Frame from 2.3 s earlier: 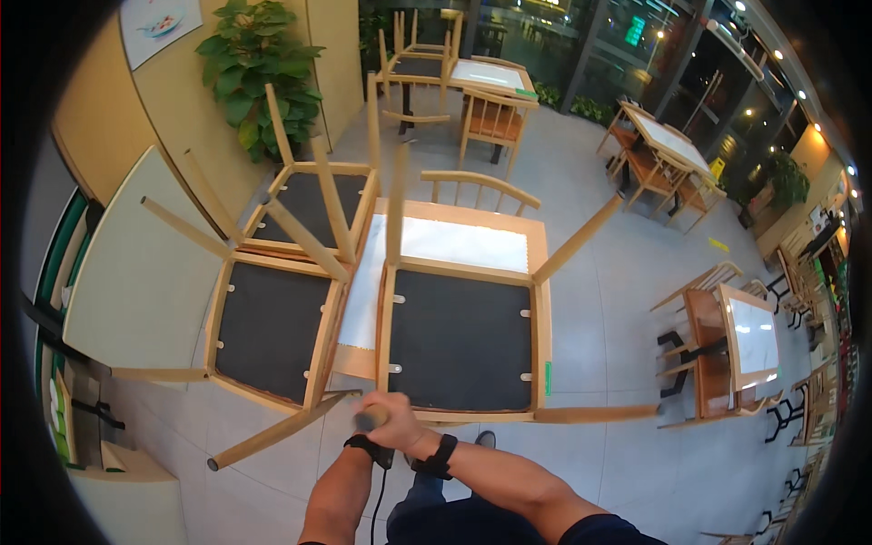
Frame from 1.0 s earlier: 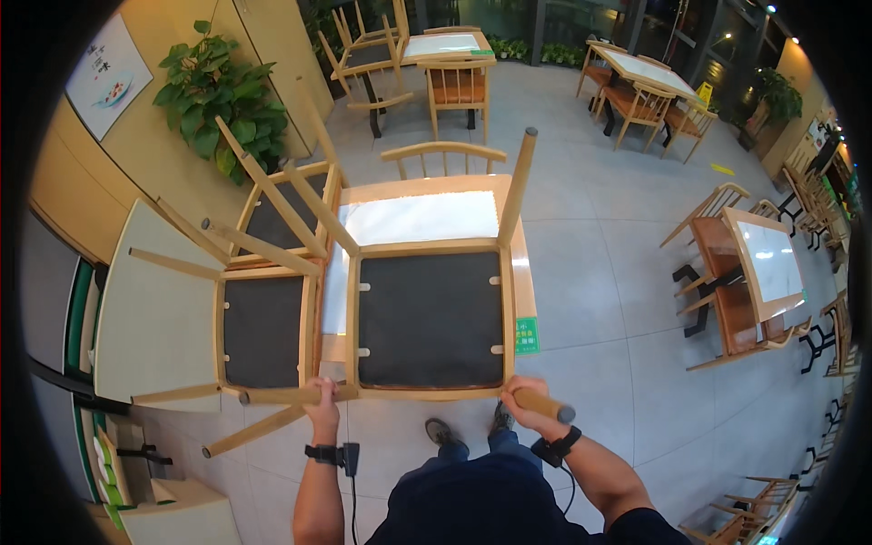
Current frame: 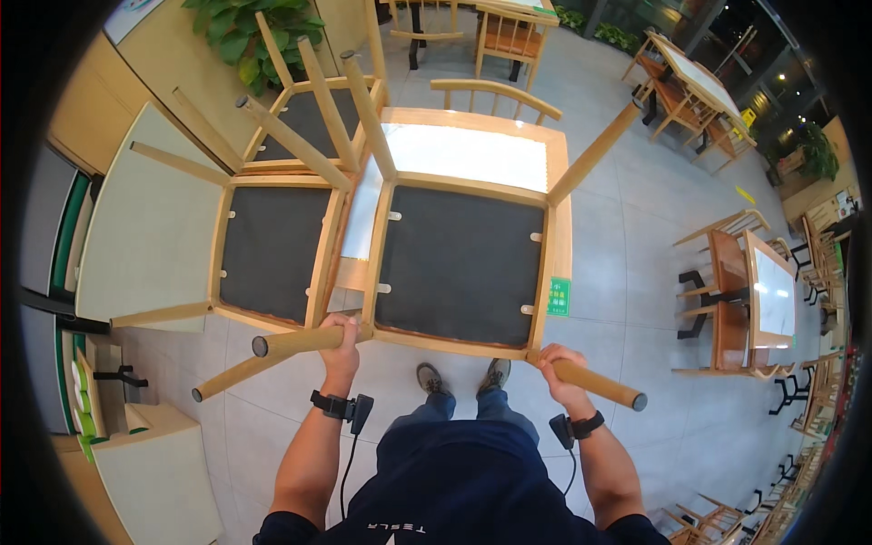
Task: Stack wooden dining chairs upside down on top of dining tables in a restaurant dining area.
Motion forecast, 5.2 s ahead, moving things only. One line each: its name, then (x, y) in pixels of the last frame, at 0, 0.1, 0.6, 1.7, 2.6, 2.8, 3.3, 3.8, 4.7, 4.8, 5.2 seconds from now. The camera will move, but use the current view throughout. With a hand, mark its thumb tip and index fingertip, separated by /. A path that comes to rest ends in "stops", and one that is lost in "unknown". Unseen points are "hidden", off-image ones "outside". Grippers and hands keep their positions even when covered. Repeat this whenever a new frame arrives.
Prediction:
wooden chair with orange seat: (493, 106) (493, 106) (493, 106) (493, 106) (493, 106) (493, 106) (499, 113) (517, 99) (553, 156) (555, 151) (551, 124)
left hand: (352, 318)/(352, 330) (352, 318)/(351, 329) (351, 320)/(351, 323) (580, 366)/(570, 355) (604, 199)/(591, 195) (583, 189)/(569, 191) (577, 155)/(565, 163) (566, 124)/(557, 130) (507, 175)/(505, 181) stops
right hand: (543, 360)/(547, 365) (543, 360)/(546, 365) (539, 363)/(547, 354) (630, 385)/(627, 388) (645, 221)/(643, 226) (595, 165)/(594, 170) (515, 123)/(517, 130) (548, 100)/(546, 102) (644, 137)/(639, 135) (618, 115)/(615, 116) (567, 102)/(573, 115)

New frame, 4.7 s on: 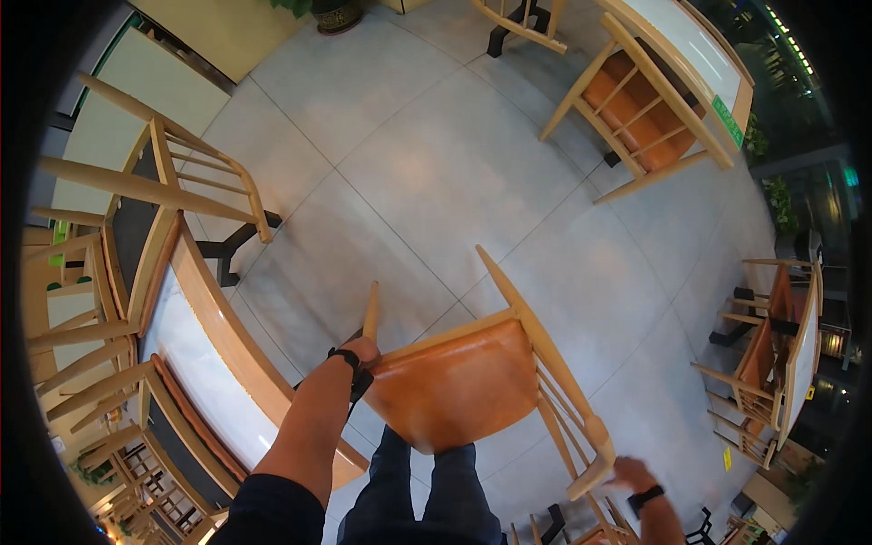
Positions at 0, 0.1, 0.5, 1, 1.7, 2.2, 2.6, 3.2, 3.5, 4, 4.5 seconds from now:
wooden chair with orange seat: (456, 386) (459, 387) (457, 385) (470, 379) (347, 488) (214, 443) (209, 427) (224, 405) (225, 404) (235, 385) (231, 402)
left hand: (376, 355)/(374, 355) (379, 356)/(376, 355) (381, 359)/(379, 358) (386, 345)/(379, 353) outside outside outside outside outside outside outside/(235, 534)
right hand: (602, 474)/(609, 457) (612, 425)/(619, 410) (555, 353)/(543, 372) (575, 407)/(577, 414) (722, 457)/(716, 466) (499, 532)/(503, 531) (347, 477)/(352, 472) (358, 442)/(363, 442) (350, 433)/(359, 439) (347, 419)/(360, 418) (510, 452)/(515, 457)

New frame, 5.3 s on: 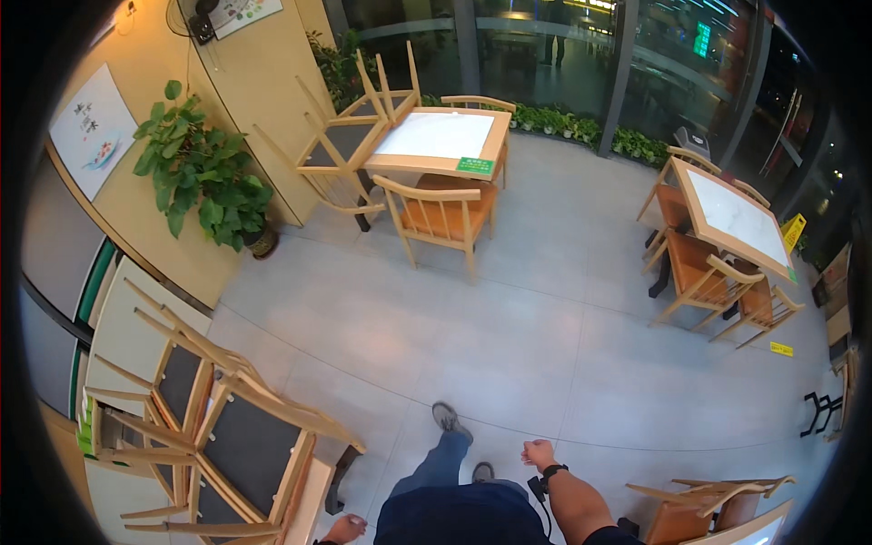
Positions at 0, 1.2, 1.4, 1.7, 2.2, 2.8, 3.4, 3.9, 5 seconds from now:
wooden chair with orange seat: (443, 214) (443, 216) (440, 226) (440, 225) (448, 239) (440, 252) (464, 265) (545, 171) (455, 170)
left hand: (362, 524)/(363, 526) (436, 211)/(436, 201) (436, 217)/(435, 219) (438, 221)/(437, 223) (414, 264)/(419, 254) (387, 263)/(390, 254) (413, 224)/(409, 221) (420, 166)/(421, 174) (384, 162)/(388, 161)
right hand: (526, 446)/(525, 450) (471, 211)/(471, 200) (465, 216)/(468, 216) (467, 218)/(468, 220) (445, 258)/(443, 257) (480, 306)/(478, 319) (524, 324)/(522, 326) (639, 184)/(630, 192) (368, 155)/(372, 153)

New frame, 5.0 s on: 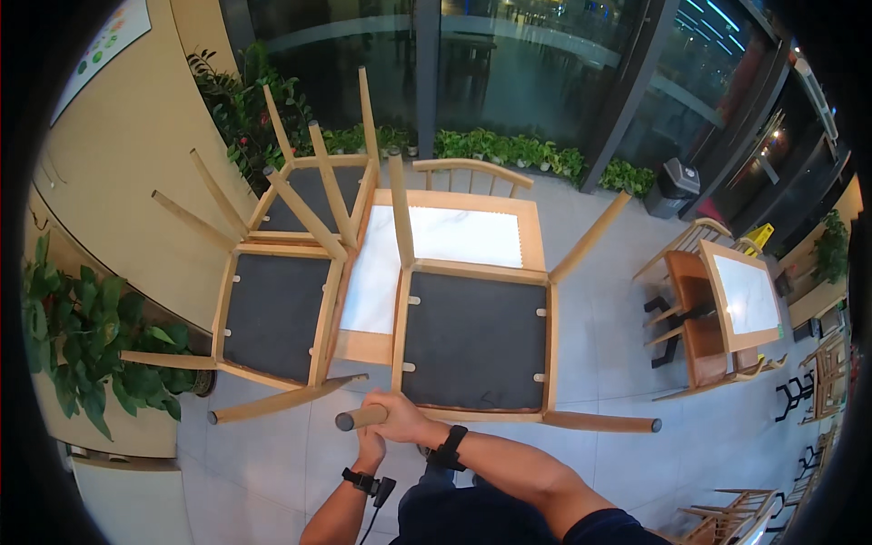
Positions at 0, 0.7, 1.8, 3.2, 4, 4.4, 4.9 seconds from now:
wooden chair with orange seat: (476, 341) (473, 342) (453, 323) (451, 333) stops
left hand: (390, 412)/(389, 397) (376, 399)/(375, 406) (357, 379)/(358, 392) (342, 385)/(342, 396) (344, 384)/(344, 393) (345, 384)/(347, 392) (384, 434)/(361, 423)
right hand: (364, 424)/(366, 410) (571, 432)/(579, 428) (547, 380)/(549, 388) (539, 403)/(541, 411) (537, 403)/(537, 409) (535, 404)/(538, 409) (577, 432)/(582, 427)

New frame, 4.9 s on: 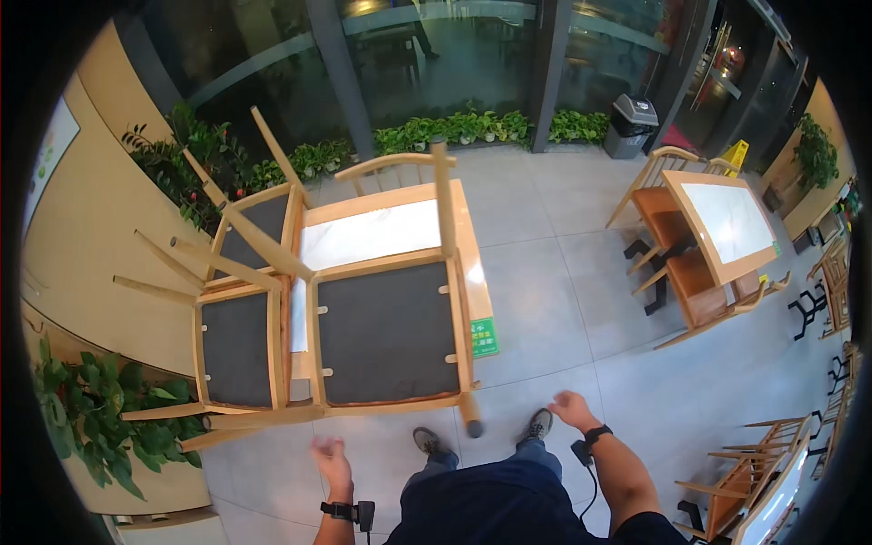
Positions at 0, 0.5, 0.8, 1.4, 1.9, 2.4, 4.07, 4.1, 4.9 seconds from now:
wooden chair with orange seat: (395, 174) (395, 174) (395, 174) (395, 174) (409, 181) (416, 156) (472, 171) (472, 168) (402, 82)
left hand: (343, 442)/(324, 435) (535, 403)/(522, 393) (551, 295)/(540, 294) (486, 209)/(478, 212) (462, 200)/(455, 208) (451, 171)/(445, 179) (447, 207)/(451, 215) (446, 204)/(449, 213) (427, 82)/(422, 90)
right hand: (551, 411)/(558, 405) (622, 424)/(621, 427) (612, 349)/(610, 354) (553, 220)/(556, 227) (424, 186)/(427, 189) (459, 154)/(459, 156) (470, 152)/(475, 157) (471, 149)/(477, 154) (453, 58)/(454, 58)

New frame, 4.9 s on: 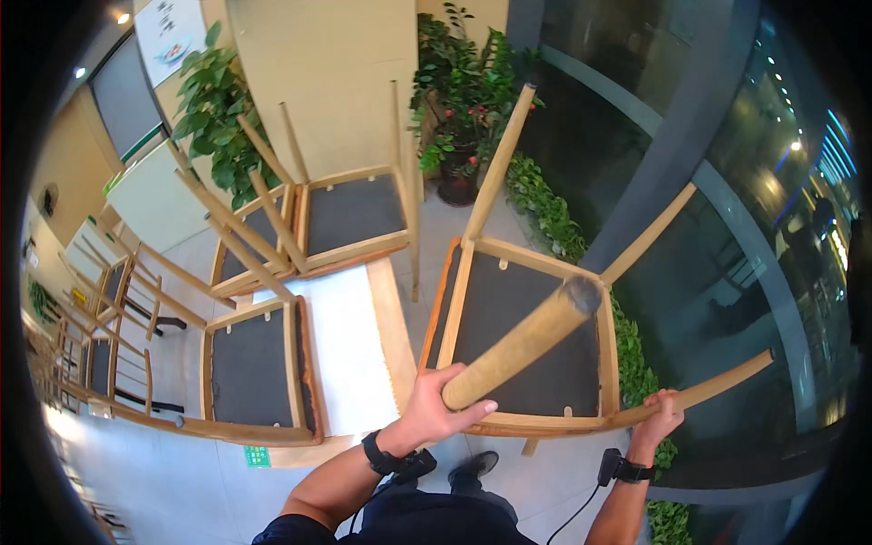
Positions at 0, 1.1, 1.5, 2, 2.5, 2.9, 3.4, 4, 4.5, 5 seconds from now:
wooden chair with orange seat: (525, 341) (346, 353) (356, 358) (370, 357) (381, 365) stops
left hand: (492, 401)/(480, 391) (333, 438)/(325, 428) (340, 442)/(328, 442) (337, 439)/(327, 437) (332, 466)/(314, 435) (329, 523)/(327, 512) (339, 500)/(339, 499) outside outside outside
right hand: (663, 392)/(666, 393) (503, 374)/(510, 376) (501, 380)/(506, 380) (499, 380)/(504, 378) (521, 504)/(518, 506) outside outside outside outside outside

